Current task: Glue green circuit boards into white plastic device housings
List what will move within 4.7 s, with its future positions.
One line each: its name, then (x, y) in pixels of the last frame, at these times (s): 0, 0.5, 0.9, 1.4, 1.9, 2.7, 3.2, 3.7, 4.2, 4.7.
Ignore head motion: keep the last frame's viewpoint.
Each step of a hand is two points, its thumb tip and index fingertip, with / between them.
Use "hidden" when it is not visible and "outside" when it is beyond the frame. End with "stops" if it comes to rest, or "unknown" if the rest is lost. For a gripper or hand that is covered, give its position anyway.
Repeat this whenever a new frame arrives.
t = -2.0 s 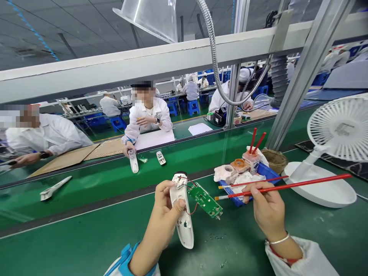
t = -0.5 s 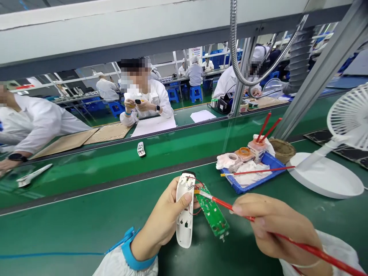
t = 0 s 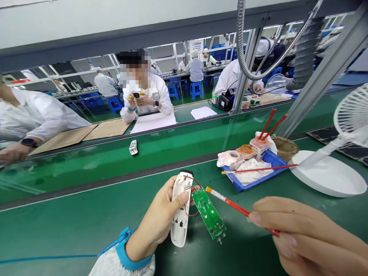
white plastic housing with wired green circuit board: (181, 209) (183, 210) (180, 206) (190, 204) (190, 188) (195, 186) (196, 187) (193, 210) stops
red-handled glue brush: (262, 222) (284, 222) (262, 173) (257, 170) stops
left hand: (193, 191)/(191, 184) (193, 190)/(192, 185) (189, 187)/(188, 184) (198, 192)/(194, 173) (181, 193)/(202, 184) (193, 196)/(206, 187) (202, 191)/(208, 181) (199, 204)/(198, 173) (198, 195)/(197, 173) (203, 197)/(199, 172)
right hand: (268, 246)/(282, 242) (272, 208)/(279, 210) (254, 169)/(262, 179) (219, 201)/(204, 212) (203, 217)/(198, 205) (205, 190)/(205, 197) (203, 192)/(206, 192) (214, 181)/(211, 191) (215, 183)/(208, 190) (212, 187)/(211, 197)

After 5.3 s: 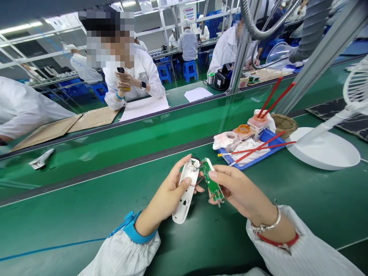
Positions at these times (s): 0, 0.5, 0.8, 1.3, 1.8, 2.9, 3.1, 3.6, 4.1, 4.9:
white plastic housing with wired green circuit board: (186, 190) (190, 180) (191, 179) (189, 193) (193, 195) (190, 193) (191, 195) (196, 197) (199, 190) (200, 189)
left hand: (193, 178)/(189, 156) (189, 185)/(200, 167) (188, 186)/(200, 167) (189, 185)/(201, 166) (197, 184)/(197, 161) (196, 182)/(205, 180) (197, 182)/(205, 172) (193, 176)/(185, 158) (198, 179)/(196, 162) (196, 181)/(192, 169)
right hand: (206, 171)/(200, 178) (198, 187)/(195, 176) (201, 180)/(196, 176) (202, 178)/(195, 173) (206, 175)/(199, 169) (196, 185)/(200, 180) (197, 185)/(201, 179) (201, 178)/(205, 166) (198, 188)/(200, 168) (198, 191)/(202, 169)

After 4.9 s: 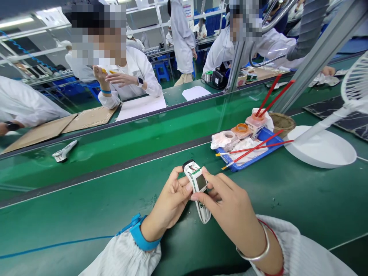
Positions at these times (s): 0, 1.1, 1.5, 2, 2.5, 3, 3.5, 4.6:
white plastic housing with wired green circuit board: (198, 191) (194, 200) (194, 199) (195, 203) (194, 200) (191, 191) (191, 191) (194, 187)
left hand: (193, 183)/(189, 170) (196, 175)/(198, 175) (193, 173)/(200, 172) (197, 180)/(199, 171) (200, 182)/(201, 169) (191, 177)/(186, 160) (193, 184)/(187, 163) (197, 180)/(187, 157)
right hand: (195, 193)/(200, 170) (196, 190)/(191, 175) (197, 187)/(190, 171) (197, 186)/(186, 176) (197, 186)/(186, 177) (190, 184)/(190, 172) (191, 187)/(188, 191) (192, 182)/(189, 190)

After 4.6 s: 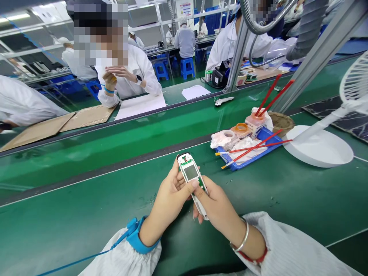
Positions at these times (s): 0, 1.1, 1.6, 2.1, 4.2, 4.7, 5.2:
white plastic housing with wired green circuit board: (194, 186) (204, 208) (205, 208) (205, 208) (139, 137) (126, 141) (126, 141)
red-handled glue brush: (252, 149) (252, 149) (252, 149) (252, 149) (252, 149) (253, 148) (270, 144)
white plastic housing with wired green circuit board: (224, 100) (224, 100) (224, 100) (224, 100) (224, 100) (171, 98) (142, 92)
left hand: (197, 179)/(187, 156) (206, 190)/(203, 175) (205, 190)/(204, 176) (206, 190)/(204, 176) (142, 120)/(138, 120) (169, 112)/(167, 112) (154, 123)/(148, 118)
right hand: (191, 181)/(188, 189) (197, 195)/(194, 200) (197, 195)/(194, 199) (197, 194)/(195, 199) (252, 148)/(257, 160) (252, 146)/(257, 158) (247, 149)/(250, 165)

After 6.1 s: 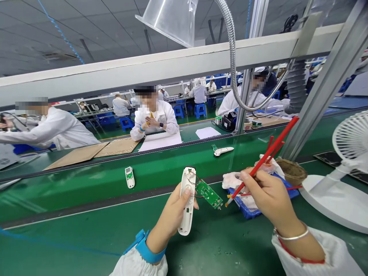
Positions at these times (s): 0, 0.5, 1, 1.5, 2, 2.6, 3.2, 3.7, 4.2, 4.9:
red-handled glue brush: (262, 162) (270, 164) (281, 186) (267, 213) (273, 217) (294, 169) (291, 168) (297, 168) (301, 169) (305, 178)
white plastic housing with wired green circuit board: (187, 201) (183, 202) (182, 203) (183, 204) (185, 203) (159, 166) (150, 168) hidden hidden hidden
white plastic housing with wired green circuit board: (223, 151) (223, 151) (223, 151) (223, 151) (223, 151) (223, 151) (223, 151) (179, 156) (167, 158) (176, 182)
left hand: (190, 186)/(195, 192) (190, 190)/(194, 193) (188, 190)/(194, 188) (190, 191)/(196, 193) (190, 190)/(194, 193) (160, 156)/(158, 156) (171, 142)/(173, 142) (172, 156)/(171, 156) (162, 154)/(162, 154) (176, 169)/(177, 172)
right hand: (240, 173)/(239, 184) (243, 179)/(244, 194) (285, 188)/(275, 189) (239, 205)/(232, 202) (231, 195)/(224, 196) (262, 171)/(254, 173) (268, 168)/(260, 171) (270, 168)/(263, 172) (268, 171)/(260, 174) (271, 178)/(265, 183)

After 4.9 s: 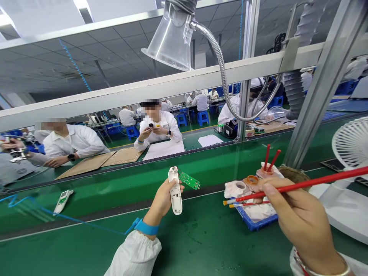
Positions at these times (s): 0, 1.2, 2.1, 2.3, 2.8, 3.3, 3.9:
red-handled glue brush: (294, 187) (270, 229) (276, 224) (277, 193) (274, 206) (264, 208) (264, 208)
white plastic housing with wired green circuit board: (175, 190) (187, 212) (187, 212) (184, 212) (181, 213) (193, 226) (194, 209)
left hand: (177, 178)/(179, 181) (195, 199)/(198, 191) (194, 202)/(194, 190) (190, 201)/(191, 191) (188, 197)/(189, 194) (198, 212)/(198, 196) (189, 217)/(197, 198)
right hand: (264, 187)/(259, 192) (243, 216)/(238, 223) (247, 212)/(242, 215) (249, 189)/(253, 187) (259, 201)/(270, 212) (232, 206)/(221, 215) (209, 234)/(203, 221)

